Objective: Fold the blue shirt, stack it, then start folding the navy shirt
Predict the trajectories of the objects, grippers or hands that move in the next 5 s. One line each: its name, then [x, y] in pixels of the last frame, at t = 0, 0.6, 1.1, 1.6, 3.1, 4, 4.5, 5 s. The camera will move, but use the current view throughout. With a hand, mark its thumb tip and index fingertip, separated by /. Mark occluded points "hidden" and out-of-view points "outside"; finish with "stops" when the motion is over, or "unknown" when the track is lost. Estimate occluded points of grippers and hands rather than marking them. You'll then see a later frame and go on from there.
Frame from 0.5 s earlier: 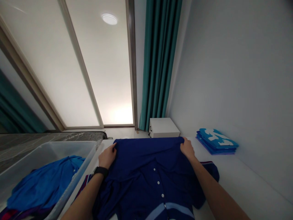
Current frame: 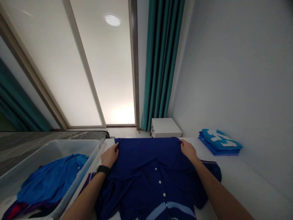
navy polo shirt: [152, 177] [154, 177] [152, 175] [153, 168] [151, 168] stops
left hand: [116, 148]/[117, 143] [119, 148]/[119, 144] [142, 162]/[141, 152] [144, 152]/[142, 144] [142, 172]/[144, 160] [159, 205]/[155, 174] [157, 203]/[151, 173] [146, 187]/[145, 167]
right hand: [183, 144]/[180, 141] [183, 148]/[181, 143] [156, 161]/[159, 151] [157, 156]/[158, 146] [152, 180]/[152, 163] [158, 172]/[152, 165] [151, 180]/[150, 165] [152, 178]/[150, 164]

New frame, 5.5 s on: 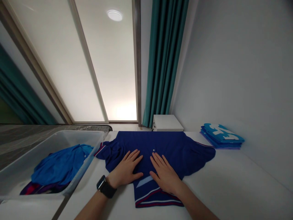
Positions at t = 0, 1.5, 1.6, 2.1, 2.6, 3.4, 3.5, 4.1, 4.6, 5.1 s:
navy polo shirt: [152, 156] [152, 156] [152, 156] [153, 156] [156, 163] [157, 163] [158, 163] [160, 165] stops
left hand: [143, 175]/[145, 157] [162, 170]/[163, 158] [162, 171]/[162, 158] [136, 154]/[139, 148] [133, 174]/[135, 159] [122, 164]/[126, 156] [122, 164]/[126, 157] [111, 156]/[110, 148] [110, 152]/[112, 147] [108, 157]/[112, 153]
right hand: [150, 172]/[150, 157] [166, 158]/[163, 150] [166, 159]/[163, 150] [149, 168]/[147, 156] [158, 179]/[153, 164] [130, 165]/[130, 155] [131, 167]/[130, 155] [138, 173]/[136, 160] [137, 171]/[134, 163] [121, 176]/[117, 171]

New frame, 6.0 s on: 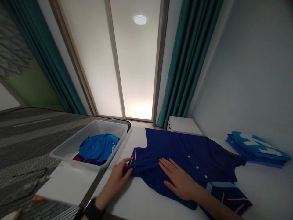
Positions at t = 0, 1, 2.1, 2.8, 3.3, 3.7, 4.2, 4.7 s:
navy polo shirt: [184, 164] [183, 167] [177, 162] [178, 162] stops
left hand: [132, 170]/[133, 162] [126, 161]/[128, 159] [123, 161]/[126, 160] [136, 177]/[138, 159] [134, 175]/[138, 160] [137, 148]/[140, 140] [139, 141]/[139, 141] [138, 139]/[139, 139]
right hand: [165, 183]/[158, 164] [153, 154]/[146, 154] [137, 141]/[135, 142] [138, 141]/[138, 140] [139, 139]/[139, 140] [146, 137]/[143, 139] [145, 142]/[143, 144] [142, 143]/[143, 144]

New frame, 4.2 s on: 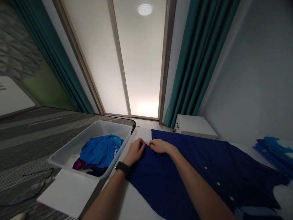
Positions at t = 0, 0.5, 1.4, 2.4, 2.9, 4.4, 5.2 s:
left hand: [144, 144]/[145, 145] [143, 143]/[145, 142] [142, 143]/[142, 144] [142, 143]/[141, 144] [142, 140]/[142, 141] [132, 155]/[131, 156] [131, 156]/[130, 154]
right hand: [151, 146]/[149, 148] [148, 147]/[149, 149] [151, 146]/[149, 146] [152, 140]/[148, 142] [145, 142]/[144, 144] [148, 140]/[147, 141] [138, 153]/[138, 155]

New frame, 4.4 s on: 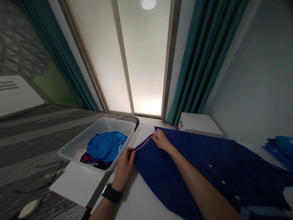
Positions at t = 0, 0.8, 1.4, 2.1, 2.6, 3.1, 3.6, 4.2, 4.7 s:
navy polo shirt: [198, 173] [197, 173] [199, 173] [207, 177] [216, 184] [217, 182] [209, 179] [206, 179] [198, 181]
left hand: [136, 151]/[135, 152] [135, 152]/[133, 150] [135, 154]/[138, 149] [140, 162]/[145, 159] [147, 150]/[146, 150] [170, 134]/[169, 133] [167, 140]/[167, 138] [162, 144]/[162, 143] [165, 147]/[161, 139]
right hand: [151, 137]/[151, 137] [141, 149]/[141, 151] [142, 153]/[144, 155] [145, 161]/[147, 163] [161, 159]/[165, 161] [189, 153]/[192, 157] [199, 165]/[193, 161] [193, 166]/[190, 154] [184, 166]/[186, 154]

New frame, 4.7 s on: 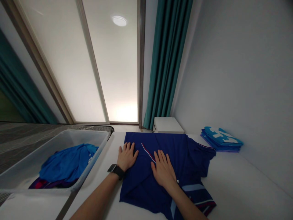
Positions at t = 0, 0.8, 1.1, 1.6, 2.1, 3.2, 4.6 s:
left hand: [137, 150]/[135, 143] [130, 151]/[128, 143] [130, 150]/[128, 142] [129, 151]/[127, 143] [129, 151]/[127, 143] [129, 151]/[128, 144] [117, 146]/[120, 147]
right hand: [152, 162]/[155, 152] [169, 147]/[170, 141] [177, 150]/[181, 144] [178, 154]/[182, 148] [153, 151]/[155, 143] [134, 142]/[133, 142] [135, 144]/[135, 141]

